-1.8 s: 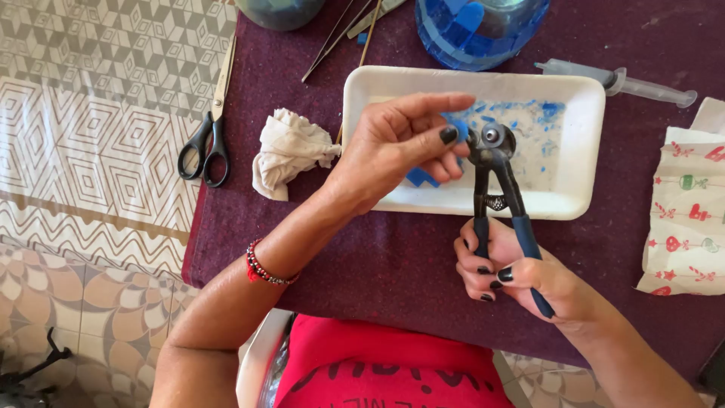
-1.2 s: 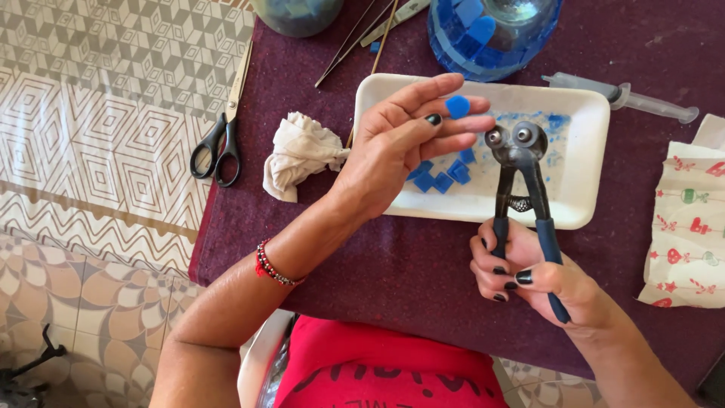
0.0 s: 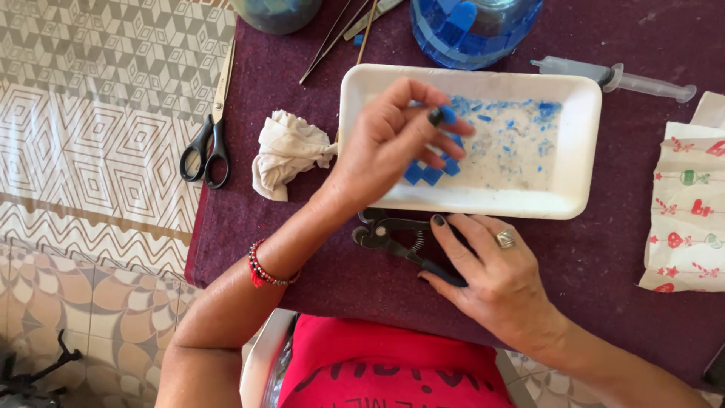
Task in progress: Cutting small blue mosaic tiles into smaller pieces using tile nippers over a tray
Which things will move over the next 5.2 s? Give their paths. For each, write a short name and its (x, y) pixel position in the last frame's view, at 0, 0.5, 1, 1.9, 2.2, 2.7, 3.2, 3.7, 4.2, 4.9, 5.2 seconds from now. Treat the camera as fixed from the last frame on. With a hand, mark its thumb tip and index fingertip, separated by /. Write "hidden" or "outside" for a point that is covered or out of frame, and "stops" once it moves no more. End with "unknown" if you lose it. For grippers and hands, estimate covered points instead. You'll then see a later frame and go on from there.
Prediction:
small blue mosaic tile: (446, 116) (480, 159) (480, 76) (483, 27) (485, 28) (482, 28) (482, 28) (482, 28) (482, 28) (482, 28) (463, 17)
small blue mosaic tile: hidden hidden hidden hidden hidden hidden hidden hidden (410, 167) (409, 19) outside
round glass jar with blue mosaic: (476, 23) (476, 23) (476, 23) (476, 23) (476, 23) (476, 23) (476, 23) (476, 23) (476, 23) (476, 23) outside
left hand: (436, 113)/(442, 108) (474, 153)/(470, 134) (472, 80)/(444, 61) (435, 83)/(457, 89) (437, 77)/(457, 90) (416, 44)/(433, 64) (401, 104)/(414, 99) (403, 163)/(423, 153) (411, 167)/(408, 169) (405, 27)/outside outside
right hand: (424, 264)/(437, 225) (477, 249)/(474, 228) (491, 72)/(496, 64) (505, 21)/outside (518, 27)/(501, 9) outside (489, 161)/(480, 151) (455, 175)/(443, 158) (433, 285)/(423, 233) (557, 24)/outside (545, 52)/outside

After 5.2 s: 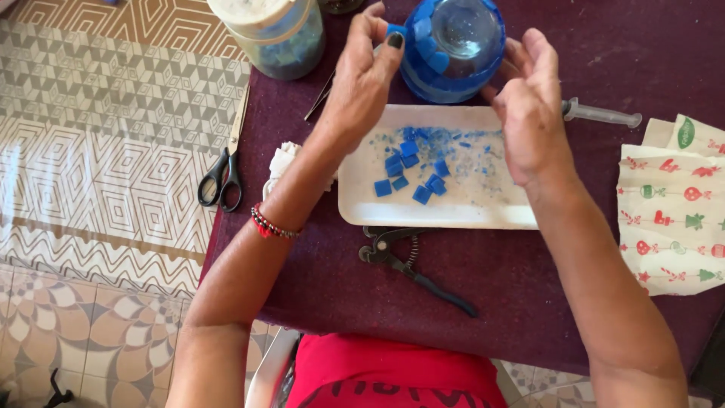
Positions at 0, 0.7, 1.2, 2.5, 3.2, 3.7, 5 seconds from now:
tile nippers with blue handles: (410, 262) (410, 262) (413, 268) (471, 251) (483, 206) (475, 210) (490, 209)
small blue mosaic tile: (397, 33) (428, 156) (416, 213) (421, 144) (432, 157) (435, 163) (434, 157)
left hand: (395, 39)/(392, 43) (427, 158)/(425, 148) (408, 217)/(415, 211) (415, 148)/(423, 134) (429, 156)/(434, 150) (430, 166)/(446, 154) (432, 163)/(435, 145)
right hand: (507, 89)/(527, 32) (432, 287)/(423, 253) (421, 294)/(431, 246) (494, 283)/(493, 228) (485, 254)/(461, 242) (484, 257)/(458, 247) (495, 262)/(465, 249)

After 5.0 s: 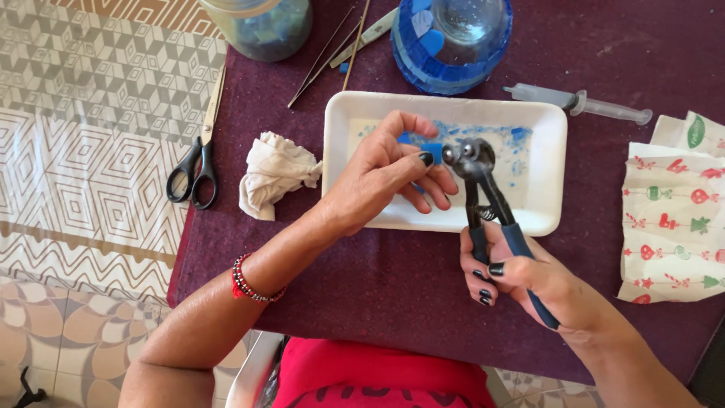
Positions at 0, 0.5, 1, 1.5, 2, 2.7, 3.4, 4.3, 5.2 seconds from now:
tile nippers with blue handles: (491, 212) (478, 216) (475, 219) (471, 221) (515, 211) (480, 216) (477, 218) (475, 221) (483, 210)
small blue mosaic tile: (432, 153) (437, 163) stops
left hand: (429, 159)/(432, 140) (426, 166)/(460, 146) (430, 169)/(457, 154) (427, 173)/(454, 160) (433, 160)/(432, 154) (433, 157)/(429, 152) (431, 163)/(453, 155) (432, 164)/(450, 161) (426, 165)/(456, 144)
right hand: (496, 271)/(462, 254) (484, 269)/(456, 254) (469, 271)/(451, 261) (463, 273)/(453, 264) (521, 275)/(478, 263) (493, 284)/(454, 260) (486, 282)/(464, 266) (486, 281)/(467, 269) (498, 273)/(476, 265)

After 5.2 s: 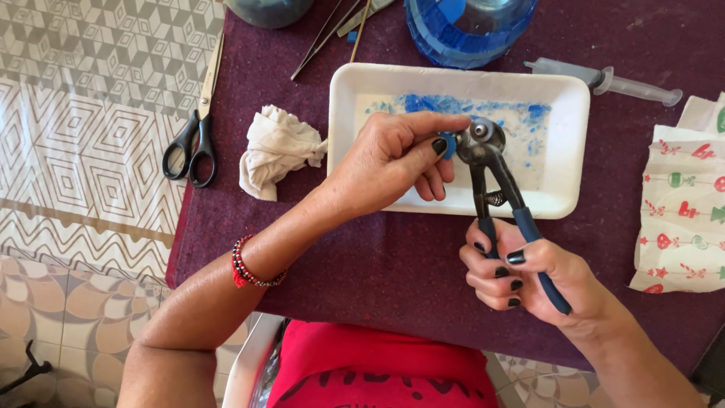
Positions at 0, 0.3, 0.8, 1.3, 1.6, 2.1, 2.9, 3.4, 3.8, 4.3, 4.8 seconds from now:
tile nippers with blue handles: (498, 195) (512, 188) (490, 204) (490, 203) (488, 203) (487, 204) (484, 206) (480, 206) (483, 206) (485, 203) (502, 195)
small blue mosaic tile: (447, 145) (450, 142) (453, 144) (453, 144) (453, 145) (452, 147) (452, 147) (450, 147) (451, 148) (450, 146) (446, 121)
left hand: (438, 145)/(471, 123) (447, 139)/(451, 119) (450, 138)/(441, 133) (450, 139)/(442, 134) (450, 138)/(443, 135) (451, 140)/(443, 137) (448, 141)/(440, 137) (447, 142)/(437, 138) (447, 142)/(437, 136) (448, 142)/(443, 136) (442, 120)/(438, 113)
right hand: (512, 262)/(487, 252) (522, 255)/(498, 245) (497, 273)/(469, 255) (498, 272)/(469, 255) (494, 274)/(473, 254) (497, 275)/(471, 259) (496, 271)/(463, 257) (479, 270)/(470, 257) (491, 276)/(462, 258) (489, 271)/(473, 256) (506, 269)/(483, 250)

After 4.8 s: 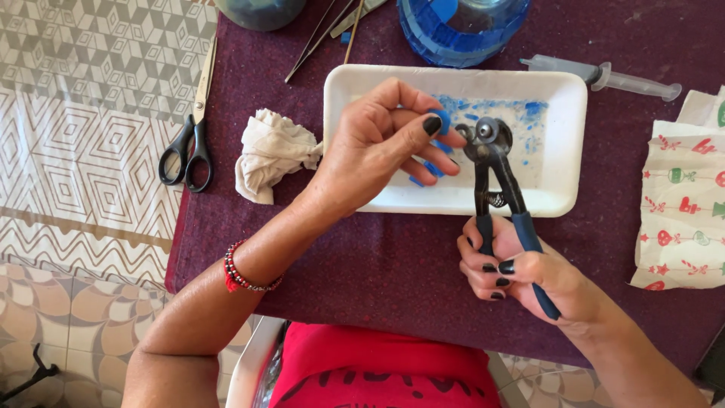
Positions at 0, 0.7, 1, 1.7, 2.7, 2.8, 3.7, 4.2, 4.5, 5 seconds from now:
tile nippers with blue handles: (498, 195) (488, 204) (486, 206) (480, 209) (475, 205) stops
small blue mosaic tile: (439, 121) (448, 152) (446, 150) (444, 158) (441, 153) stops
left hand: (436, 121)/(431, 114) (433, 157)/(445, 140) (433, 155)/(448, 137) (431, 160)/(448, 145) (432, 154)/(443, 141) (432, 151)/(444, 141) (435, 154)/(438, 142) stops
right hand: (503, 269)/(480, 251) (503, 279)/(469, 258) (500, 276)/(459, 253) (495, 276)/(467, 264) (482, 263)/(473, 260) (479, 267)/(474, 260) (489, 275)/(461, 258) (486, 275)/(463, 259) (476, 279)/(452, 255) (476, 280)/(453, 257)

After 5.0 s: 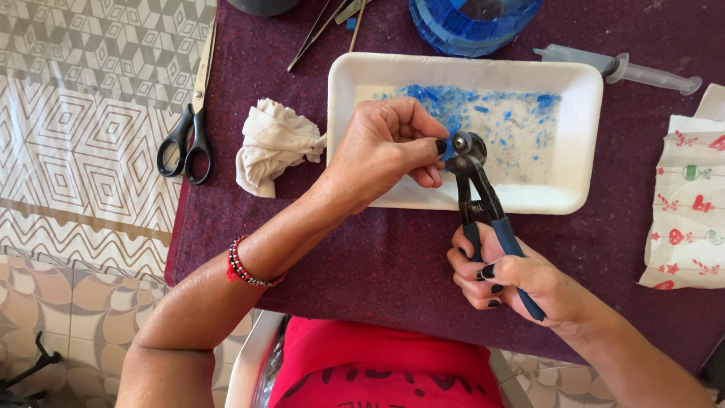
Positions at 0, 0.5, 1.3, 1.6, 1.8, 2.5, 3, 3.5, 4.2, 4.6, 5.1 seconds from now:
tile nippers with blue handles: (479, 204) (479, 204) (484, 201) (483, 203) (483, 203) (481, 203) (478, 202) (497, 197) (489, 202) (487, 202) (482, 204)
small blue mosaic tile: (447, 148) (446, 147) (451, 143) (451, 145) (451, 145) (449, 147) (446, 146) (450, 132) (456, 142) (455, 146) (451, 147)
left hand: (440, 149)/(446, 139) (438, 148)/(444, 138) (445, 144)/(449, 133) (444, 146)/(447, 135) (444, 145)/(447, 136) (442, 146)/(445, 137) (439, 147)/(443, 138) (444, 132)/(454, 116) (453, 145)/(453, 134) (452, 149)/(454, 138) (447, 149)/(450, 140)
right hand: (484, 279)/(459, 255) (487, 281)/(463, 255) (483, 274)/(456, 246) (485, 276)/(451, 249) (484, 277)/(455, 252) (483, 278)/(458, 252) (481, 275)/(462, 253) (495, 269)/(466, 244) (490, 277)/(457, 247) (487, 278)/(459, 251) (479, 273)/(461, 252)

